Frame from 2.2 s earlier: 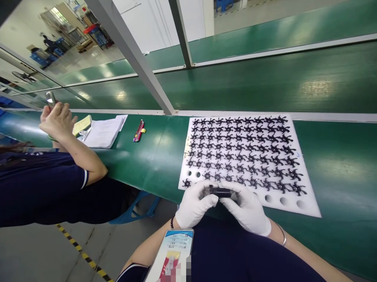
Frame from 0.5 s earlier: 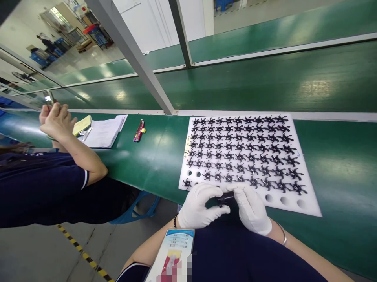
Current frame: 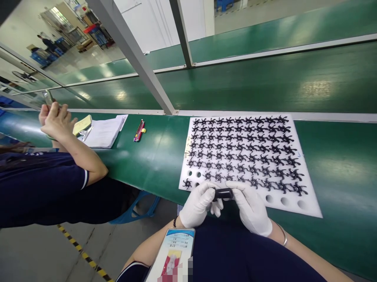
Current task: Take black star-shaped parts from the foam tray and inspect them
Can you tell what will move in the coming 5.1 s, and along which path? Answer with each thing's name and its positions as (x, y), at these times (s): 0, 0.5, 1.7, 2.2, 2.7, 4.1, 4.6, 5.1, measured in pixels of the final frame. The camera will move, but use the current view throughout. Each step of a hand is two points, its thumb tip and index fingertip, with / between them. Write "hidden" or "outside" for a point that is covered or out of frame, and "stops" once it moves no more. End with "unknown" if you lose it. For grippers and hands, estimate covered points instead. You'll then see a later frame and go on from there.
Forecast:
black star-shaped plastic part: (223, 193) (221, 191) (221, 190) (222, 191) (220, 194) (221, 189) (195, 176) (193, 180)
left hand: (214, 188)/(219, 193) (212, 182)/(224, 209) (210, 178)/(225, 191) (211, 181)/(231, 198) (228, 206)/(217, 187) (219, 189)/(223, 180) (188, 176)/(191, 167) (191, 180)/(193, 172)
right hand: (235, 190)/(227, 184) (221, 193)/(221, 178) (235, 184)/(226, 182) (219, 192)/(217, 181) (232, 187)/(222, 182) (234, 187)/(226, 185) (236, 186)/(228, 180) (233, 186)/(226, 181)

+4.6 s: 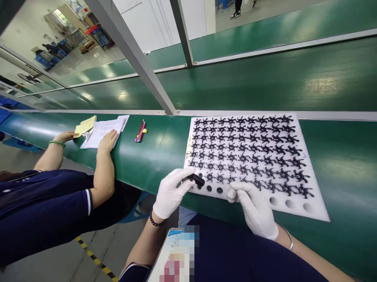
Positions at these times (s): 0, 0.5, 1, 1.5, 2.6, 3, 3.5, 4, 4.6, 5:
black star-shaped plastic part: (197, 180) (195, 184) (195, 186) (194, 188) (195, 187) (195, 187) (195, 187) (195, 187) (195, 187) hidden
right hand: (240, 191)/(231, 185) (236, 191)/(229, 185) (234, 190)/(226, 185) (231, 191)/(223, 186) stops

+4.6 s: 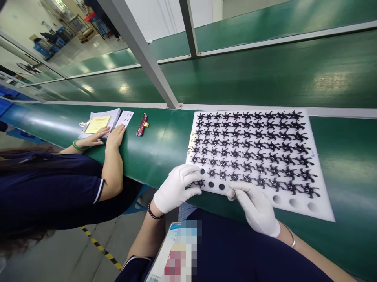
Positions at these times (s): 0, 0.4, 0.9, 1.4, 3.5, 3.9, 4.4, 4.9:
black star-shaped plastic part: (212, 173) (212, 173) (212, 173) (212, 173) (214, 174) (220, 180) (232, 189) (231, 191)
left hand: (201, 185)/(202, 177) (209, 178)/(209, 168) (208, 175)/(205, 176) (210, 179)/(206, 172) (205, 172)/(205, 177) (209, 178)/(208, 180) (236, 205)/(227, 176) (239, 202)/(243, 185)
right hand: (238, 191)/(230, 186) (240, 191)/(231, 186) (239, 190)/(230, 185) (237, 190)/(229, 185) (239, 191)/(229, 190) (238, 193)/(234, 177) (236, 189)/(234, 181) (241, 187)/(234, 184)

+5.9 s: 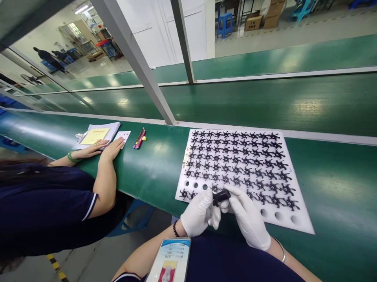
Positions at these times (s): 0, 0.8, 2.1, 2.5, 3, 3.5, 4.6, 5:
left hand: (210, 187)/(222, 211) (226, 211)/(222, 197) (211, 189)/(219, 208) (223, 208)/(219, 190) (222, 215)/(221, 193) (219, 209)/(223, 193) (221, 214)/(220, 197) (220, 210)/(217, 192)
right hand: (231, 197)/(223, 188) (228, 200)/(224, 192) (228, 203)/(222, 192) (227, 199)/(220, 187) (227, 197)/(218, 188) (226, 199)/(218, 189) (219, 205)/(214, 196) (218, 205)/(215, 197)

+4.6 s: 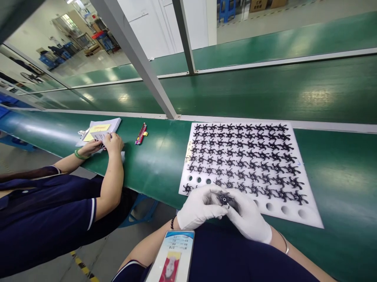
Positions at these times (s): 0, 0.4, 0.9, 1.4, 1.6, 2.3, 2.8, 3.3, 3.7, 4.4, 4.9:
black star-shaped plastic part: (224, 200) (223, 197) (221, 196) (219, 192) (222, 191) (223, 192) (221, 192) (224, 195) (223, 196) (220, 195) (220, 197)
left hand: (228, 212)/(226, 193) (226, 207)/(222, 188) (227, 206)/(219, 190) (225, 203)/(214, 194) (220, 197)/(216, 194) (219, 193)/(213, 198) (219, 197)/(215, 201) (216, 198)/(216, 201) (212, 198)/(217, 196) (222, 202)/(220, 187) (214, 197)/(218, 188)
right hand: (225, 202)/(220, 193) (224, 203)/(220, 194) (226, 202)/(221, 191) (227, 200)/(220, 190) (231, 197)/(224, 186) (228, 197)/(223, 186) (228, 199)/(222, 185) (229, 199)/(224, 186) (227, 199)/(225, 188) (227, 200)/(225, 192) (226, 200)/(224, 194)

